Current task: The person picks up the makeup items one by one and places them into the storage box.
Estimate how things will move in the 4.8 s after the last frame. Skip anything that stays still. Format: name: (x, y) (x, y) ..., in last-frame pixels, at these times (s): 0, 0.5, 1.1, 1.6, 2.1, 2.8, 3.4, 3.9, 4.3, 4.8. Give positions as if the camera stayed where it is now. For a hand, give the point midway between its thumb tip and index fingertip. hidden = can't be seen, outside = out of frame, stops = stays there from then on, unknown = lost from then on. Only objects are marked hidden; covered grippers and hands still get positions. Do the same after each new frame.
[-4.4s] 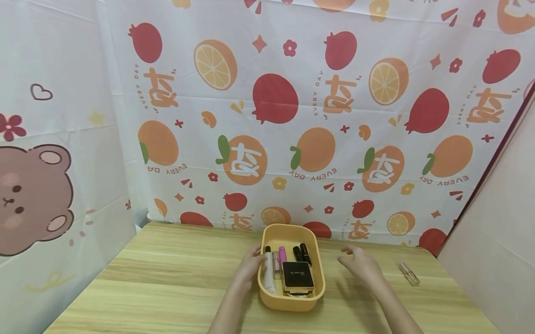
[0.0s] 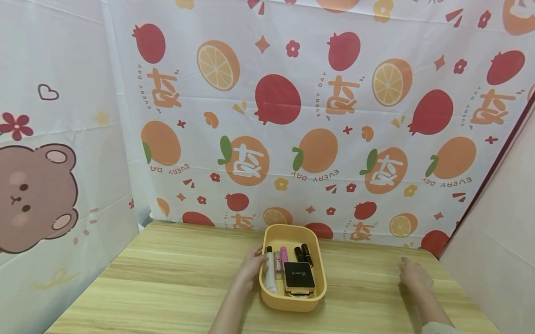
small gold lip gloss tube: hidden hidden hidden hidden hidden (388, 253) (384, 255) (380, 255) (379, 255) (375, 254)

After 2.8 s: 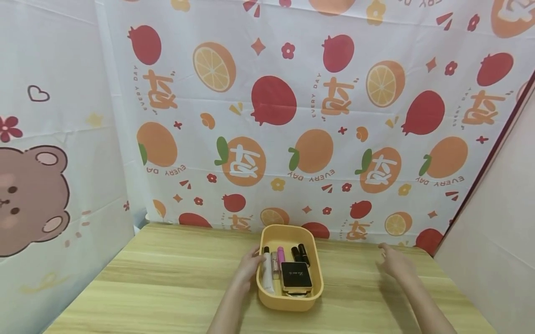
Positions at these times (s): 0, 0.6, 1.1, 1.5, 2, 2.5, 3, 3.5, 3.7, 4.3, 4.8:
small gold lip gloss tube: (383, 251) (379, 253) (376, 253) (375, 253) (370, 252) (364, 249) (359, 248) (355, 246) (352, 245) (345, 245) (337, 244)
right hand: (369, 256) (364, 255) (361, 253) (360, 253) (357, 256) (350, 251) (344, 249) (338, 247) (337, 248) (328, 246) (321, 246)

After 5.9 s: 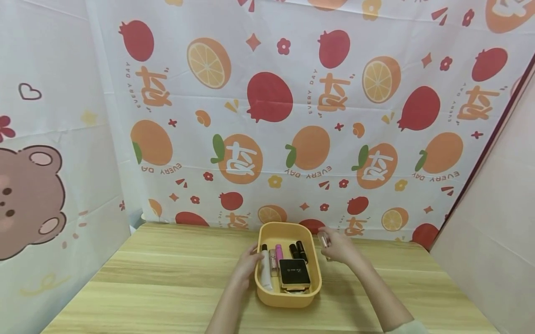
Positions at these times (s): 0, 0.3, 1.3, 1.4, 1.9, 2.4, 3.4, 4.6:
small gold lip gloss tube: (324, 240) (322, 241) (313, 236) (313, 235) (311, 235) (307, 233) (294, 237) (288, 251)
right hand: (306, 241) (304, 242) (295, 239) (295, 239) (293, 239) (289, 235) (278, 236) (278, 238)

